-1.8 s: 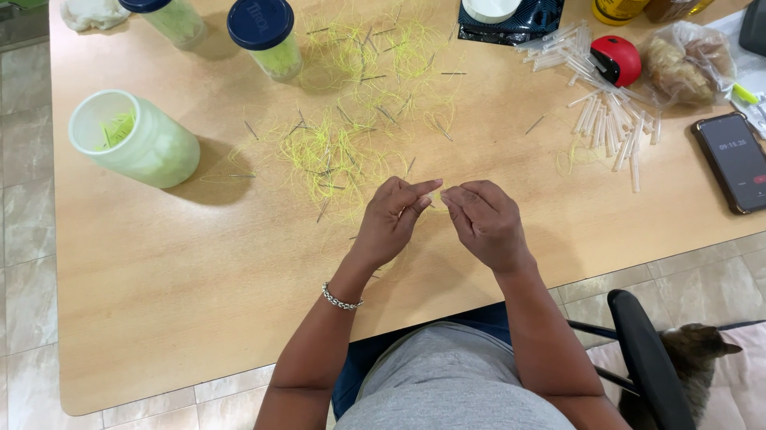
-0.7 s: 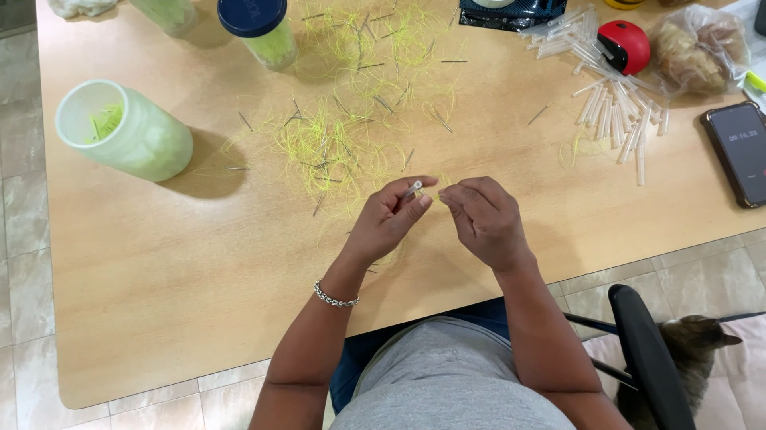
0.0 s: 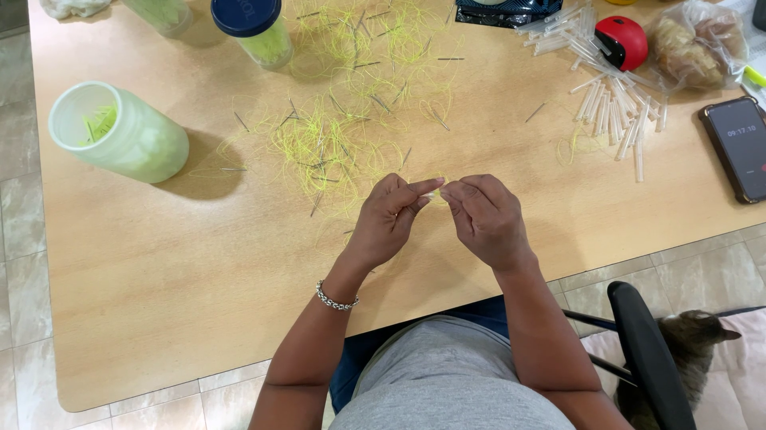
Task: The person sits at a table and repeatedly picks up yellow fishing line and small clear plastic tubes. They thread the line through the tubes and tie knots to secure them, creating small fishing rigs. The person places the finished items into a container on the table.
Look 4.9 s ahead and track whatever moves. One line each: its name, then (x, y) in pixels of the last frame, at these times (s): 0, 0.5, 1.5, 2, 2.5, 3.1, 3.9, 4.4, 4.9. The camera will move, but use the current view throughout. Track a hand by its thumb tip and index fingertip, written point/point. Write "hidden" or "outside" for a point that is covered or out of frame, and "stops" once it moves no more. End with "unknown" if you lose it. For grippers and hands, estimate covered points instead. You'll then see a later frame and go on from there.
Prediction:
yellow line rig with clear tube: (433, 193) (434, 195) (436, 210) (432, 206) (439, 208) (437, 210) (436, 202) (429, 200) (428, 202)
left hand: (423, 199)/(437, 179) (427, 198)/(435, 190) (442, 220)/(442, 214) (427, 207)/(423, 207) (434, 208)/(430, 208) (433, 212)/(430, 211) (432, 207)/(440, 203) (422, 203)/(430, 201) (418, 201)/(424, 202)
right hand: (448, 191)/(446, 190) (444, 188)/(441, 190) (436, 215)/(434, 203) (437, 220)/(436, 195) (443, 209)/(438, 201) (443, 213)/(441, 208) (444, 207)/(439, 200) stops

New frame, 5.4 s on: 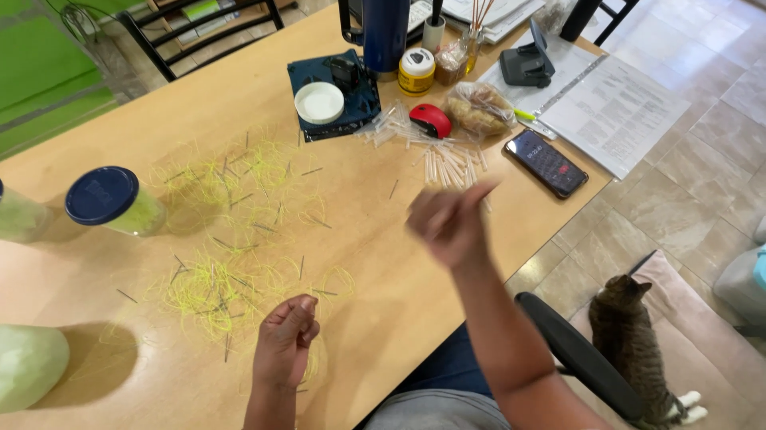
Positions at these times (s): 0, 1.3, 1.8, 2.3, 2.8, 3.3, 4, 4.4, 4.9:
yellow line rig with clear tube: (310, 306) (286, 284) (288, 280) hidden hidden hidden hidden hidden hidden
single yellow line with metal needle: hidden hidden hidden hidden hidden hidden (263, 269) (290, 268) (390, 181)
tangled bunch of yellow lines: (206, 291) (206, 291) (206, 291) (206, 291) (206, 291) (206, 291) (206, 282) (220, 293) (165, 328)
left hand: (309, 302)/(313, 304) (282, 291)/(289, 274) (281, 287)/(287, 274) outside (7, 323)/outside (3, 329)/outside (253, 281)/(250, 281) (252, 295)/(252, 295) (140, 329)/(145, 325)
right hand: (484, 184)/(438, 229) (285, 287)/(281, 280) (295, 278)/(297, 273) (309, 251)/(303, 245) (310, 250)/(301, 247) (308, 250)/(300, 248) (280, 290)/(269, 271) (303, 255)/(301, 262) (388, 177)/(383, 185)

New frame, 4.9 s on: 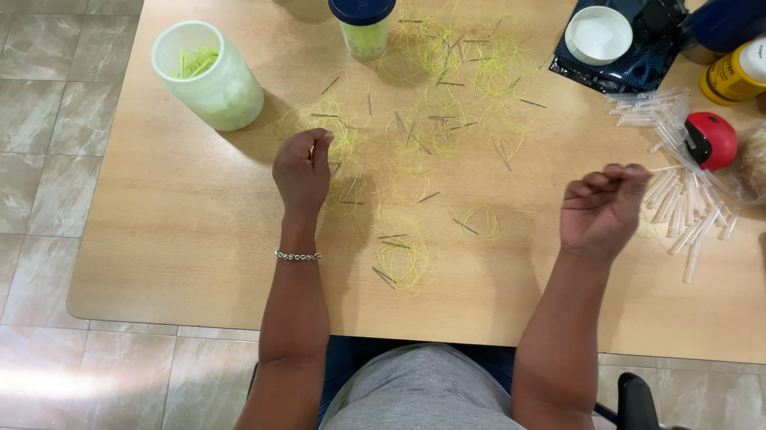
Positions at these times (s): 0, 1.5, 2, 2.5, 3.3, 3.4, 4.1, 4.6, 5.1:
single yellow line with metal needle: (640, 174) hidden outside (701, 247) (718, 287) (673, 269) (465, 242) (412, 191) (467, 222)
left hand: (323, 136)/(327, 136) (373, 110)/(367, 113) (429, 282)/(445, 234) (447, 176)/(437, 139) (524, 238)/(536, 198) (544, 281)/(561, 219) (439, 205)/(446, 218) (401, 170)/(412, 179) (458, 210)/(471, 225)

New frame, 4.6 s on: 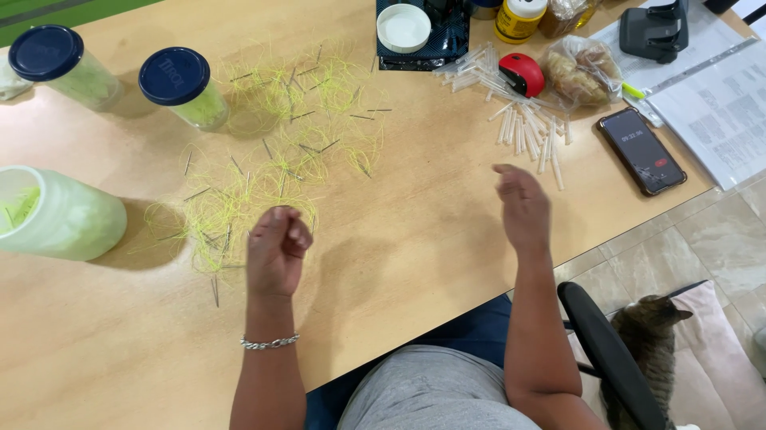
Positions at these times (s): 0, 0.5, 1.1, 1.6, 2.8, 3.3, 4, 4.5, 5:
single yellow line with metal needle: (300, 225) (358, 229) (371, 230) (363, 230) (346, 232) (325, 211) (308, 212) (364, 231) (368, 235)
left hand: (281, 211)/(295, 215) (348, 222)/(368, 229) (368, 241)/(374, 232) (352, 236)/(359, 224) (342, 224)/(337, 206) (315, 214)/(326, 208) (303, 215)/(298, 199) (367, 243)/(367, 225) (368, 251)/(372, 229)
right hand: (507, 172)/(500, 169) (363, 236)/(354, 216) (376, 226)/(367, 223) (369, 230)/(364, 228) (357, 245)/(352, 244) (466, 240)/(462, 249) (673, 192)/(662, 191) (377, 217)/(368, 216) (369, 216)/(365, 217)

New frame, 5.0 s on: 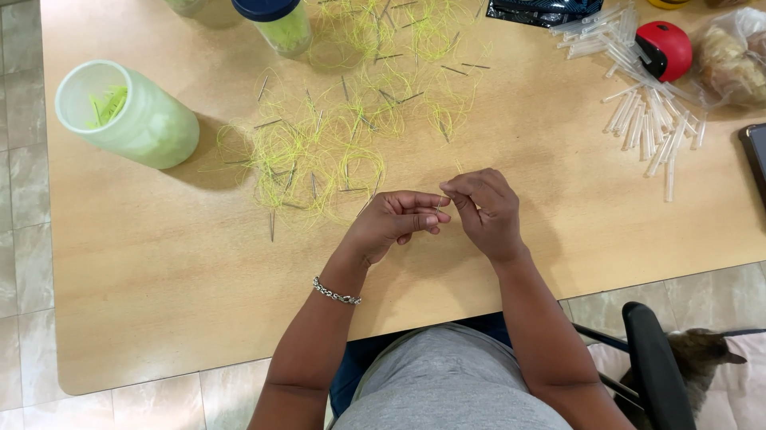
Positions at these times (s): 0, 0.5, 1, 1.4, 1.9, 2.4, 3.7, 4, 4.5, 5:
single yellow line with metal needle: (440, 207) (420, 184) (416, 173) (393, 156) (432, 194) (443, 209) (388, 152) (421, 182) (443, 211) (435, 197)
left hand: (436, 223)/(443, 200) (420, 195)/(417, 165) (411, 185)/(418, 169) (378, 168)/(393, 154) (432, 210)/(433, 182) (437, 232)/(447, 202) (387, 170)/(390, 157) (425, 200)/(422, 169) (438, 232)/(447, 203) (432, 219)/(438, 186)
right hand: (447, 187)/(443, 187) (433, 195)/(430, 196) (448, 221)/(445, 232) (742, 273)/(764, 237) (492, 195)/(487, 184) (451, 194)/(447, 193) unknown

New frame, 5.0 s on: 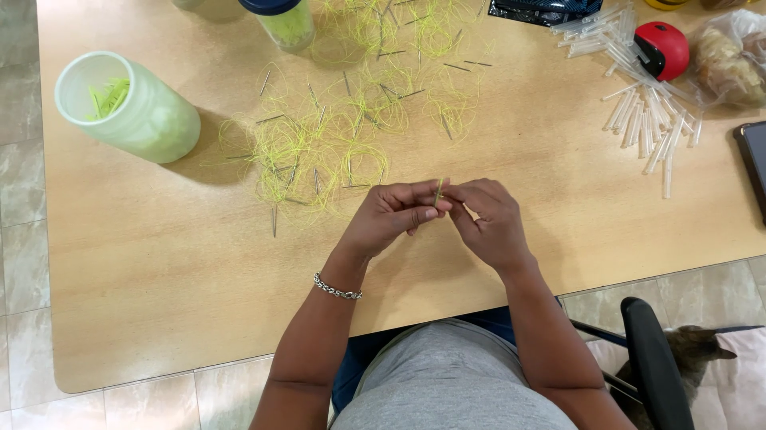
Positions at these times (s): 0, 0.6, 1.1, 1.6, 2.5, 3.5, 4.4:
single yellow line with metal needle: (439, 192) (431, 172) (409, 156) (445, 206) (397, 159) (409, 154) (424, 179)
left hand: (436, 214)/(442, 181) (423, 187)/(429, 170) (396, 179)/(411, 155) (442, 222)/(451, 199) (408, 181)/(400, 145) (396, 172)/(410, 155) (419, 196)/(427, 173)
right hand: (445, 198)/(443, 195) (460, 216)/(450, 219) outside (461, 190)/(443, 183) (417, 182)/(408, 176) (534, 154)/(520, 175) (428, 176)/(425, 174)

